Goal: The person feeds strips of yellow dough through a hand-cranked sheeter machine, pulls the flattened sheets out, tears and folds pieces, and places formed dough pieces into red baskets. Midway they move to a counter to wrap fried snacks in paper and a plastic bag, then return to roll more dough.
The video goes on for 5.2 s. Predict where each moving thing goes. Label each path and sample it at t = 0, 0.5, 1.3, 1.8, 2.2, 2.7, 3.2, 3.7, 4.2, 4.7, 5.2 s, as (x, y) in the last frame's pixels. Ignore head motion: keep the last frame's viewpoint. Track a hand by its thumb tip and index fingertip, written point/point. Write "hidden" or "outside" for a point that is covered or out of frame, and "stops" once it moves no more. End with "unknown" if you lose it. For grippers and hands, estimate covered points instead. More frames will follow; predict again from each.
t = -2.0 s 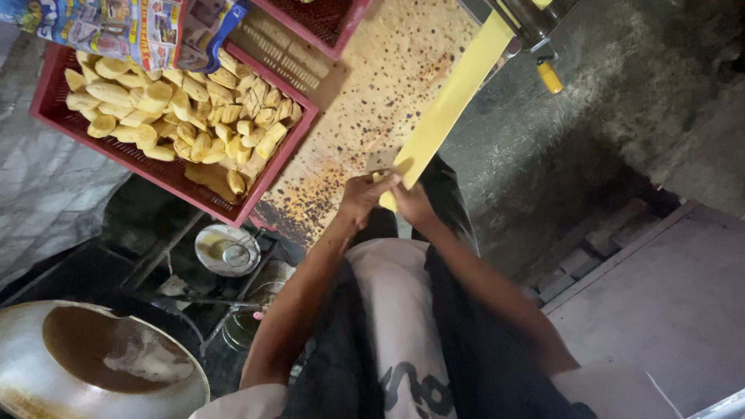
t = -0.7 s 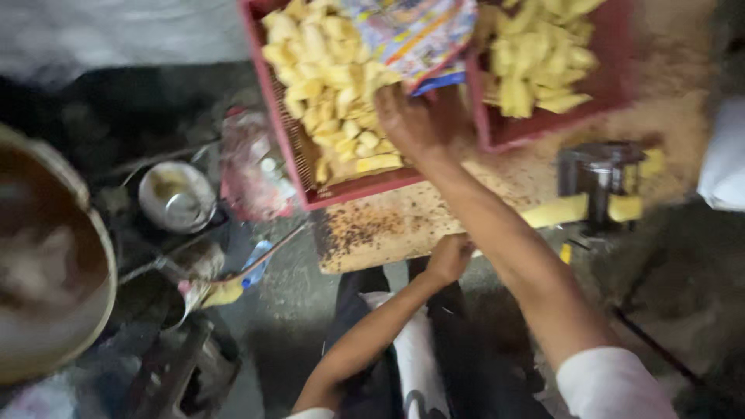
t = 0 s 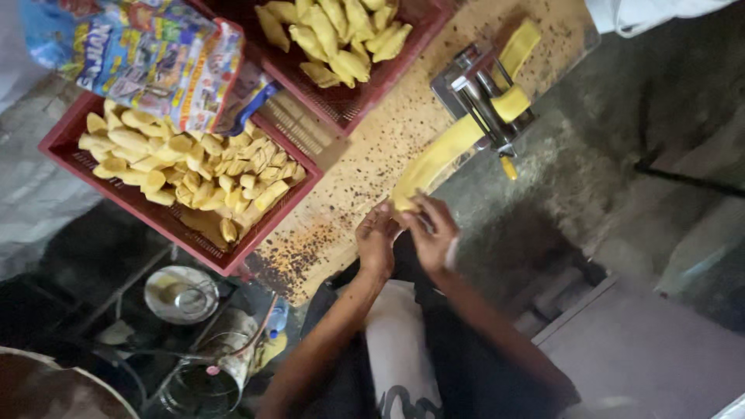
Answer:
long yellow dough strip: (452, 144) (464, 146) (475, 139) (475, 137) (510, 102) (532, 68) (567, 54) (570, 56) (562, 58) (544, 71) (545, 59)
sheeter crank with yellow handle: (509, 168) (509, 168) (509, 168) (509, 168) (509, 168) (513, 169) (561, 179) (519, 168) (494, 225) (561, 161) (480, 178)
yellow banana piece: (405, 204) (404, 217) (434, 188) (422, 187) (388, 117) hidden hidden hidden hidden hidden hidden
left hand: (384, 197)/(394, 191) (404, 213)/(399, 182) (447, 160)/(449, 167) (448, 149)/(440, 160) (422, 96)/(402, 105) (567, 83)/(533, 57) (634, 19)/(607, 37) (634, 6)/(626, 3) (627, 8)/(610, 13) (596, 29)/(583, 35) (594, 19)/(588, 11)
right hand: (406, 202)/(412, 183) (408, 198)/(394, 191) (435, 164)/(419, 175) (431, 133)/(425, 137) (445, 166)/(429, 169) (536, 157)/(529, 155) (541, 169)/(530, 171) (513, 158)/(503, 160) (508, 194)/(496, 196) (533, 165)/(521, 167) (483, 169)/(473, 168)

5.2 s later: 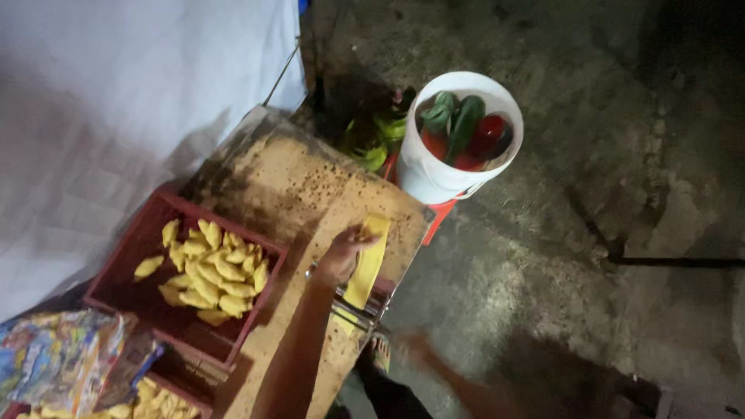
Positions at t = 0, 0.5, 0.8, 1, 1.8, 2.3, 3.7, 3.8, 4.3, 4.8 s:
long yellow dough strip: (365, 265) (361, 268) (361, 272) (361, 272) (359, 279) (358, 282) (328, 339) (327, 347) (298, 396) outside
sheeter crank with yellow handle: (410, 347) (415, 336) (418, 331) (452, 348) (463, 359) (454, 301) (399, 383) (436, 405) (462, 318) (431, 310)
left hand: (381, 234)/(384, 225) (368, 240)/(374, 236) (368, 241)/(374, 237) (374, 244)/(376, 242) (382, 250)/(377, 250) (349, 258)/(339, 234) (321, 355)/(333, 344) (315, 373)/(328, 367) outside outside
right hand: (393, 346)/(389, 345) (394, 362)/(390, 361) (393, 334)/(389, 332) (413, 336)/(408, 335) (416, 354)/(410, 352) (419, 328)/(414, 325) (380, 358)/(375, 352) (403, 373)/(397, 370) (424, 328)/(419, 323) (407, 321)/(396, 308)

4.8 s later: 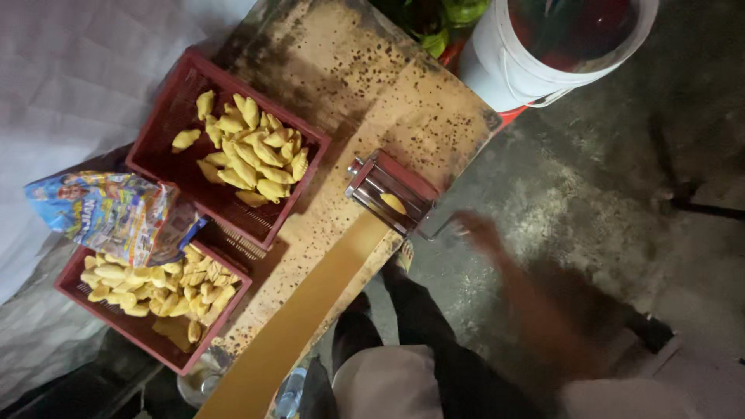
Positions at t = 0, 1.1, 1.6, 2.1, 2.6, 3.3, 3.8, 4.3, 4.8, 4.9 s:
long yellow dough strip: (297, 320) (380, 220) (379, 204) (368, 215) (313, 257) (302, 267) (321, 256) (333, 254) (339, 262) (340, 261)
sheeter crank with yellow handle: (471, 226) (457, 233) stops
yellow banana piece: hidden hidden hidden hidden hidden (206, 303) (299, 326) (296, 331) (302, 351) (303, 348)
left hand: (250, 387)/(262, 379) (369, 263)/(372, 261) (358, 247)/(350, 235) (357, 270)/(354, 251) (290, 311)/(290, 298) (289, 319)/(292, 310) (287, 329)/(294, 324) (284, 334)/(292, 318) (310, 337)/(316, 323) (313, 333)/(318, 333)
right hand: (447, 232)/(437, 219) (387, 250)/(376, 246) (419, 151)/(427, 137) (350, 257)/(346, 242) (208, 302)/(202, 284) (203, 311)/(198, 290) (305, 332)/(305, 314) (284, 343)/(286, 327) (301, 338)/(293, 333) (299, 339)/(303, 323)

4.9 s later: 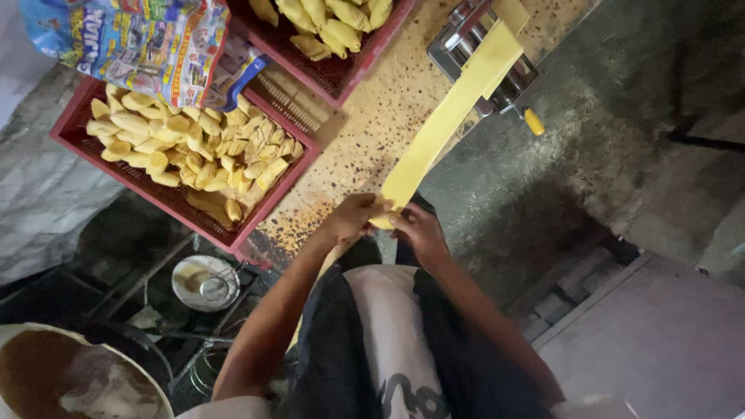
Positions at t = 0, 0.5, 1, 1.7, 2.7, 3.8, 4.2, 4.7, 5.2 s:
long yellow dough strip: (449, 116) (453, 111) (461, 107) (463, 87) (464, 75) (489, 68) (503, 49) (505, 47) outside
yellow banana piece: (382, 220) (390, 213) (382, 200) hidden hidden hidden hidden hidden hidden
yellow banana piece: hidden hidden hidden hidden (366, 130) (431, 156) (453, 119) (431, 119) hidden
left hand: (397, 204)/(392, 208) (391, 189)/(401, 209) (399, 173)/(389, 183) (422, 108)/(403, 79) (390, 151)/(394, 145) (444, 139)/(428, 168) (458, 99)/(469, 98) (449, 84)/(444, 100) (410, 41)/(420, 26)
right hand: (385, 207)/(382, 194) (383, 195)/(379, 207) (379, 172)/(381, 170) (378, 203)/(381, 214) (364, 134)/(361, 118) (435, 129)/(428, 128) (453, 87)/(433, 112) (460, 54)/(448, 79) (600, 21)/(552, 37)

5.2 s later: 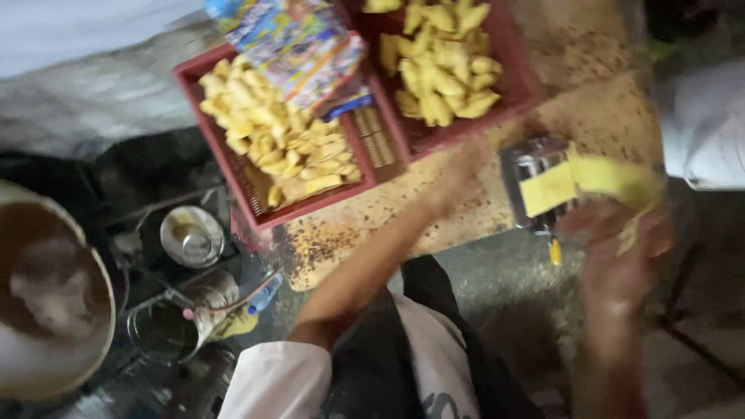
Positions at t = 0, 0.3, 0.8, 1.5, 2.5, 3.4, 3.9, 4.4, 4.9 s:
long yellow dough strip: (594, 177) (508, 191) (503, 195) (496, 191) (527, 195) (550, 185) (560, 187) (512, 192) (514, 190)
yellow banana piece: hidden hidden (321, 150) (433, 230) (446, 239) (454, 215) hidden hidden hidden
yellow banana piece: hidden hidden hidden hidden hidden hidden hidden (320, 155) (335, 167)
left hand: (483, 151)/(495, 141) (456, 232)/(472, 223) (448, 241)/(443, 225) (414, 225)/(423, 216) (463, 235)/(448, 243) (478, 187)/(475, 202) (491, 176)/(487, 183) (468, 220)/(472, 200) (453, 213)/(449, 202)
right hand: (633, 219)/(593, 208) (369, 242)/(366, 240) (315, 165)/(312, 140) (440, 231)/(446, 214) (463, 221)/(456, 215) (506, 175)/(491, 179) (537, 230)/(508, 235) (316, 161)/(313, 156) (331, 175)/(340, 161)

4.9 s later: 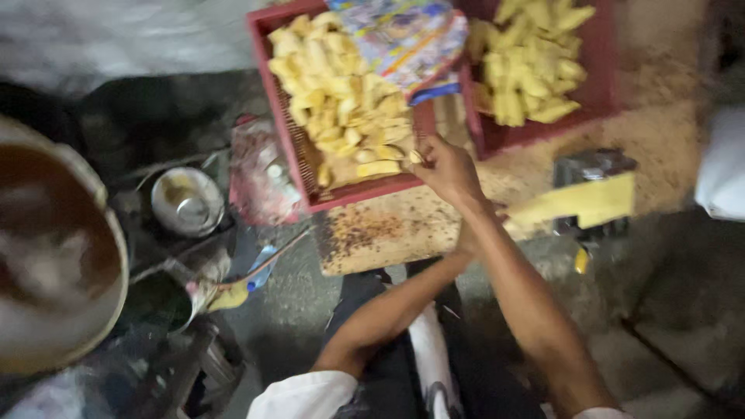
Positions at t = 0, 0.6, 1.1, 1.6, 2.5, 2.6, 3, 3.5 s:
long yellow dough strip: (580, 201) (589, 204) (600, 207) (616, 205) (691, 189) (708, 185) (538, 210) (473, 221)
yellow banana piece: (414, 156) (511, 225) (537, 233) (562, 224) (502, 129) hidden hidden hidden
left hand: (509, 216)/(505, 204) (497, 216)/(505, 213) (557, 233)/(542, 230) (581, 205)/(577, 207) (532, 119)/(530, 129) (533, 119)/(539, 117) (477, 254)/(475, 248) (372, 249)/(371, 239)
right hand: (410, 164)/(420, 150) (519, 217)/(524, 207) (555, 225)/(544, 215) (581, 204)/(555, 203) outside outside (435, 235)/(435, 228) (385, 143)/(391, 120)

